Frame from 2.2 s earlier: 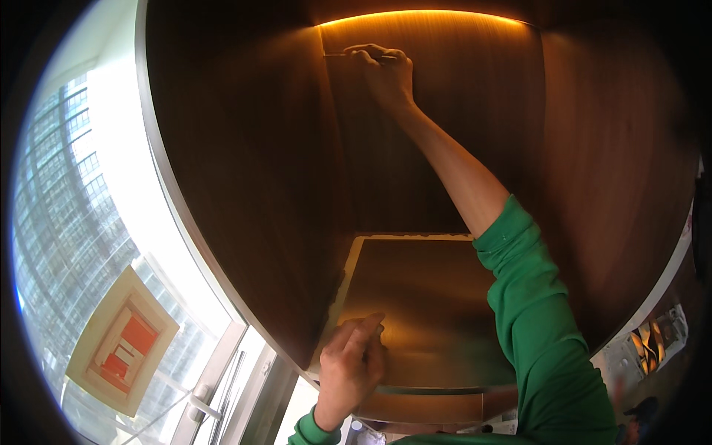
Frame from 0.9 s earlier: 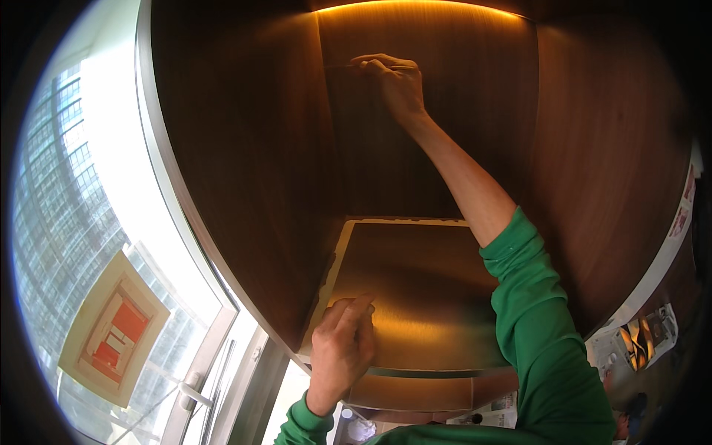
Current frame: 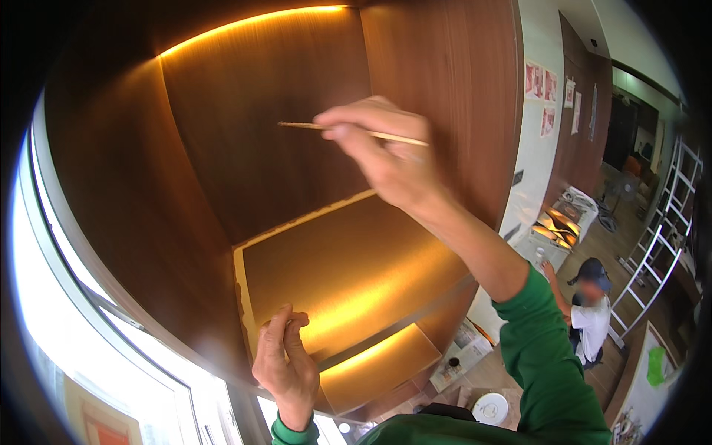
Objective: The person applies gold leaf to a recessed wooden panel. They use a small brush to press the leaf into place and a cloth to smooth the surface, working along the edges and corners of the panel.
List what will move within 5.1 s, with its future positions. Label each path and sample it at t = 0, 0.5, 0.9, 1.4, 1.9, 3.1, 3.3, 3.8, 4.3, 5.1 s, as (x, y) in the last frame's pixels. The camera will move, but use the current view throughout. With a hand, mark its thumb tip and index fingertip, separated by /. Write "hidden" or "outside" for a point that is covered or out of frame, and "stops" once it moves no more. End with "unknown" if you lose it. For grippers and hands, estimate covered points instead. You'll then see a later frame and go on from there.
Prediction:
thin wooden paintbrush: (352, 131) (608, 312) (592, 336) (561, 353) (481, 376) (453, 371) (453, 369) (460, 378) stops
left hand: (293, 322)/(288, 307) (306, 383)/(294, 364) (442, 417)/(441, 408) (396, 420)/(394, 420) (359, 436)/(361, 437) (368, 438)/(369, 443) stops
right hand: (343, 128)/(327, 122) (614, 312)/(606, 282) (596, 334)/(589, 319) (561, 345)/(555, 336) (485, 376)/(480, 375) (450, 368)/(448, 373) (449, 366)/(448, 371) (459, 375)/(458, 376) (461, 379)/(461, 380) (458, 377)/(458, 374)

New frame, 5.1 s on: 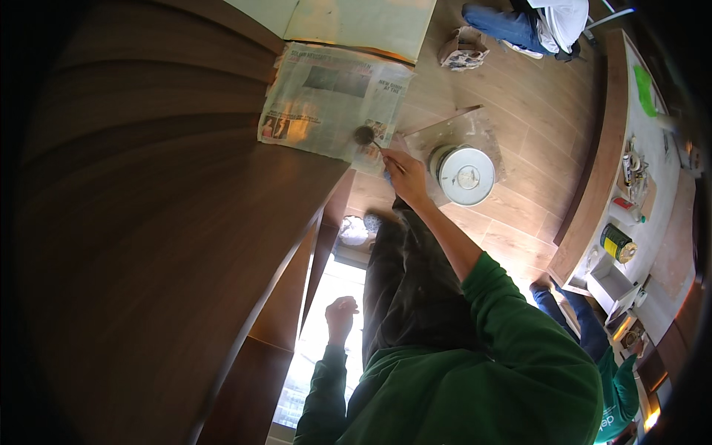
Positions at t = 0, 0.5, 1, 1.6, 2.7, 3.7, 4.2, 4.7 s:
thin wooden paintbrush: (388, 157) (465, 192) hidden hidden hidden hidden hidden hidden
left hand: (349, 303)/(353, 300) (371, 285)/(367, 274) unknown
right hand: (387, 158)/(384, 150) (469, 200)/(466, 188) unknown

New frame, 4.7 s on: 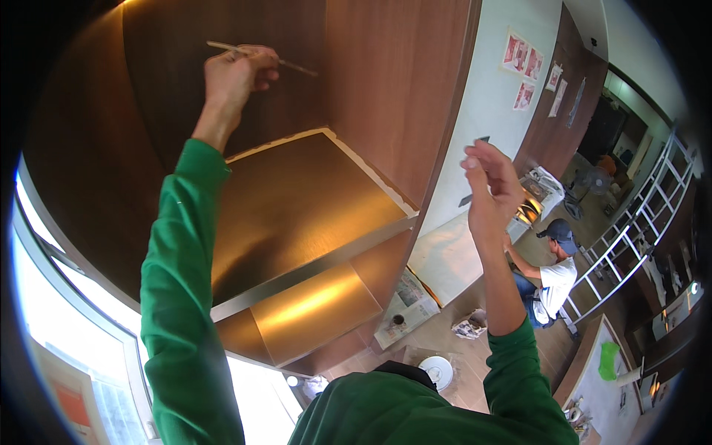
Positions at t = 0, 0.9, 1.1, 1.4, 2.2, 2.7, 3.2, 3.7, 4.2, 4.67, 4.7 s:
thin wooden paintbrush: (263, 58) (298, 48) (295, 51) (328, 59) (328, 110) (329, 96) stops
left hand: (270, 57)/(272, 53) (303, 50)/(296, 53) (303, 51)/(290, 58) (248, 22)/(242, 34) (210, 18)/(212, 23) (215, 16)/(214, 23) stops
right hand: (468, 160)/(472, 147) (302, 69)/(317, 60) (298, 70)/(310, 68) (321, 77)/(328, 81) (330, 134)/(331, 124) (331, 126)/(327, 107) (327, 127)/(325, 108) (324, 126)/(323, 107) (325, 124)/(326, 107) (325, 131)/(326, 115) (325, 132)/(326, 116)

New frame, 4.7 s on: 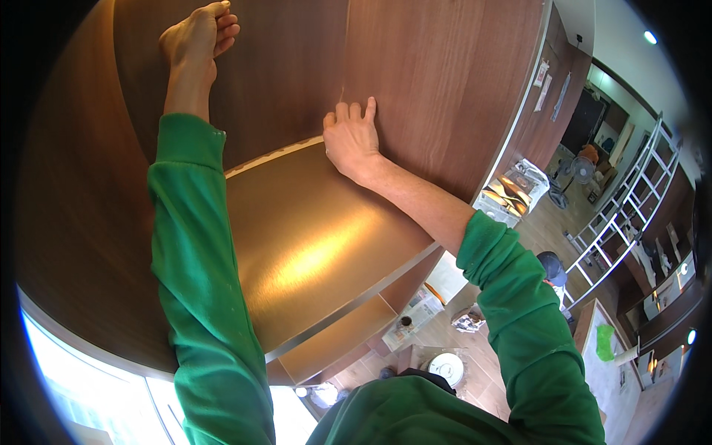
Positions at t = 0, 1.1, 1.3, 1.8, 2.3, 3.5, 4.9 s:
thin wooden paintbrush: (340, 98) (345, 81) (345, 89) (341, 104) (340, 105) (348, 58) (340, 44)
left hand: (223, 4)/(222, 11) outside/(225, 5) outside/(226, 3) (225, 1)/(229, 7) (223, 2)/(229, 7) (225, 2)/(232, 6) (237, 7)/(237, 12)
right hand: (338, 137)/(338, 120) (342, 85)/(348, 92) (343, 94)/(344, 95) (340, 104)/(338, 104) (339, 104)/(339, 106) (347, 59)/(345, 59) (336, 68)/(336, 51)

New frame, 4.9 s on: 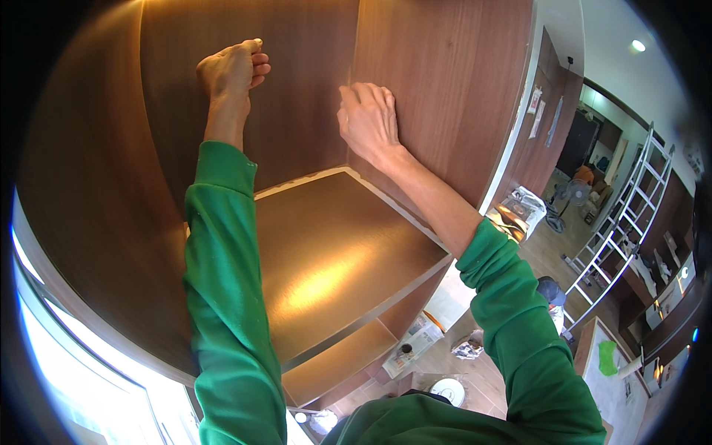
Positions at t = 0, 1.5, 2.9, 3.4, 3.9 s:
thin wooden paintbrush: (348, 82) (351, 117) (358, 12) outside outside
right hand: (345, 105)/(344, 89) (347, 139)/(349, 130) (352, 34)/(350, 19) (349, 15)/(351, 1) (349, 16)/(353, 11)

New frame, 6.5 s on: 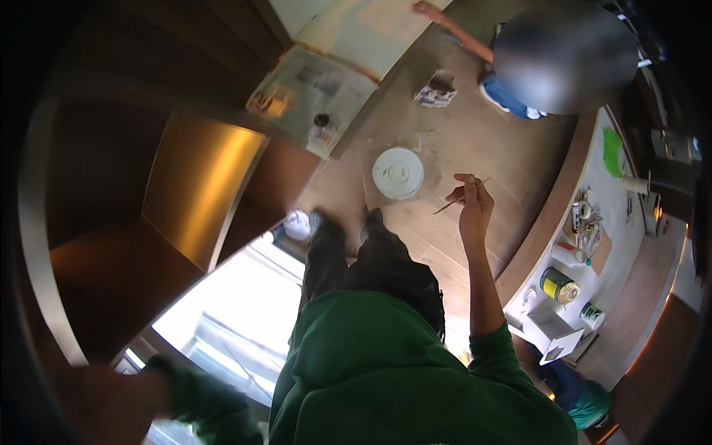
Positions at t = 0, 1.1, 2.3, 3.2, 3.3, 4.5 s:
thin wooden paintbrush: (461, 197) (366, 222) (397, 232) (426, 248) (426, 248) (360, 251)
cut-open white plastic jug: hidden hidden (332, 266) (344, 269) (345, 269) (349, 290)
right hand: (472, 179)/(457, 181) (368, 218)/(365, 220) (391, 233)/(391, 233) (422, 251)/(422, 249) (422, 251)/(422, 249) (366, 254)/(364, 249)

